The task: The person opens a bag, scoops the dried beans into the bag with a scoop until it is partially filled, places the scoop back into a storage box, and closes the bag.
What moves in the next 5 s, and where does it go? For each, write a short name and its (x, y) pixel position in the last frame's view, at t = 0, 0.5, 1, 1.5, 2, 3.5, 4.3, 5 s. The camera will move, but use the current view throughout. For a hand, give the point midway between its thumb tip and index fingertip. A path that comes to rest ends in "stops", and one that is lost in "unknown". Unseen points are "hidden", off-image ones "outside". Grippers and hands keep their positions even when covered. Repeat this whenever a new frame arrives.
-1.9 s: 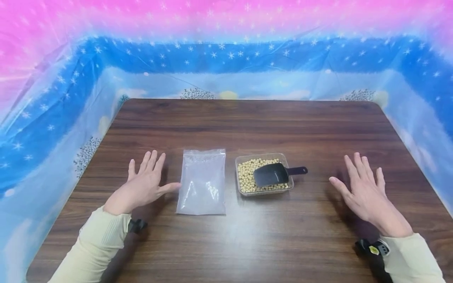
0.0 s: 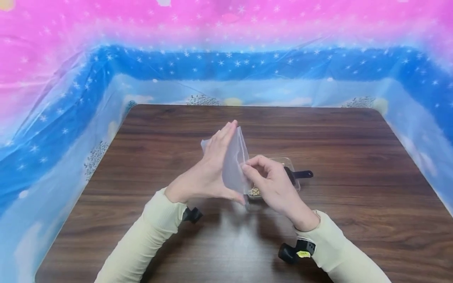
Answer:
black plastic scoop: (294, 175) (294, 175) (294, 175) (294, 175) (294, 175) (313, 159) (300, 165) (307, 132)
left hand: (235, 164) (237, 162) (235, 154) (235, 154) (221, 147) (230, 161) stops
right hand: (238, 167) (247, 161) (233, 170) (232, 171) (316, 158) (318, 155) (309, 166) (314, 141)

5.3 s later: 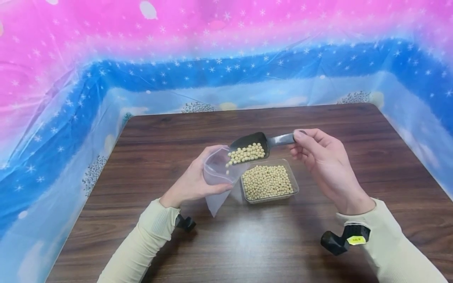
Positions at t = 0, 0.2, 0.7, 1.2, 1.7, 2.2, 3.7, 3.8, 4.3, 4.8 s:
clear plastic zip bag: (223, 175) (223, 175) (223, 175) (219, 174) (218, 174) (219, 174) (217, 174) (217, 173) (213, 171) (219, 174)
black plastic scoop: (256, 146) (254, 147) (275, 143) (288, 171) (284, 175) (280, 145) (289, 172) (291, 173) (282, 182) (286, 172)
left hand: (225, 167) (225, 167) (224, 166) (220, 165) (218, 164) (220, 164) (217, 163) (217, 162) (215, 159) (220, 163)
right hand: (287, 137) (283, 135) (303, 132) (302, 157) (302, 168) (310, 144) (296, 156) (299, 157) (302, 170) (308, 168)

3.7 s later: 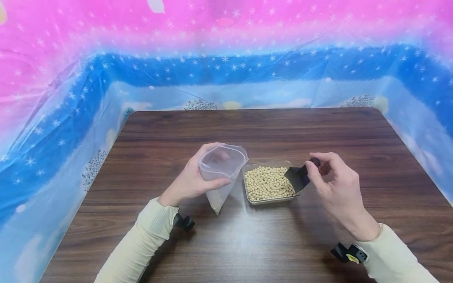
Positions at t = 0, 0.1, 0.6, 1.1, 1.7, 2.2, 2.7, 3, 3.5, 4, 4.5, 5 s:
black plastic scoop: (300, 175) (300, 177) (288, 185) (292, 174) (279, 143) (265, 139) (262, 147) (291, 157) (286, 168) (281, 175) (291, 159) (275, 136)
right hand: (303, 158) (305, 160) (307, 173) (313, 171) (314, 141) (303, 134) (298, 143) (307, 140) (300, 147) (293, 160) (307, 151) (307, 131)

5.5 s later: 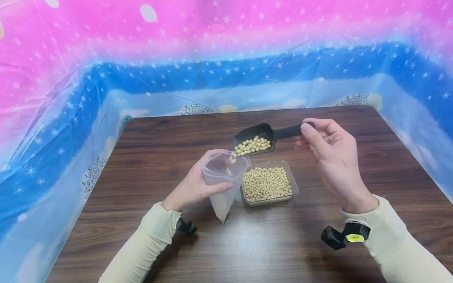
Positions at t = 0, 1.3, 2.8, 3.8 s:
black plastic scoop: (262, 138) (285, 180) (271, 133) (265, 137)
right hand: (295, 128) (300, 160) (304, 126) (299, 124)

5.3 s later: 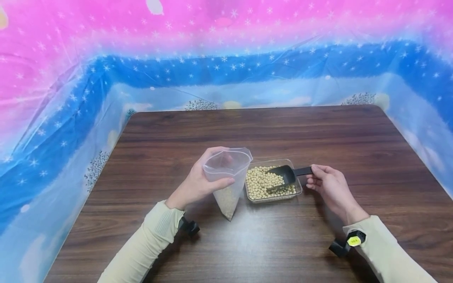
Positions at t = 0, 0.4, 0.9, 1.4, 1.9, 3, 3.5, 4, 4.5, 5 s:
black plastic scoop: (286, 176) (290, 164) (277, 141) (263, 141) (261, 143) (294, 177) (287, 183) (286, 180) (295, 159) (272, 138)
right hand: (302, 165) (307, 159) (304, 137) (294, 132) (293, 131) (300, 158) (305, 168) (307, 171) (318, 155) (305, 135)

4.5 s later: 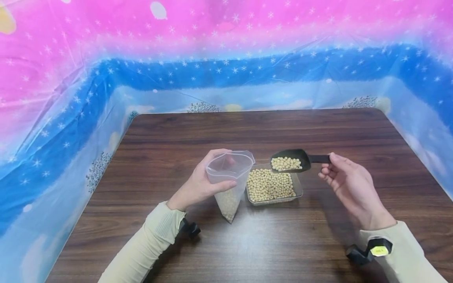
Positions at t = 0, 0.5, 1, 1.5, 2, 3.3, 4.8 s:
black plastic scoop: (296, 160) (273, 139) (264, 139) (261, 146) (295, 161) (285, 177) (262, 143)
right hand: (319, 157) (306, 137) (300, 134) (297, 138) (303, 144) (304, 167) (297, 136)

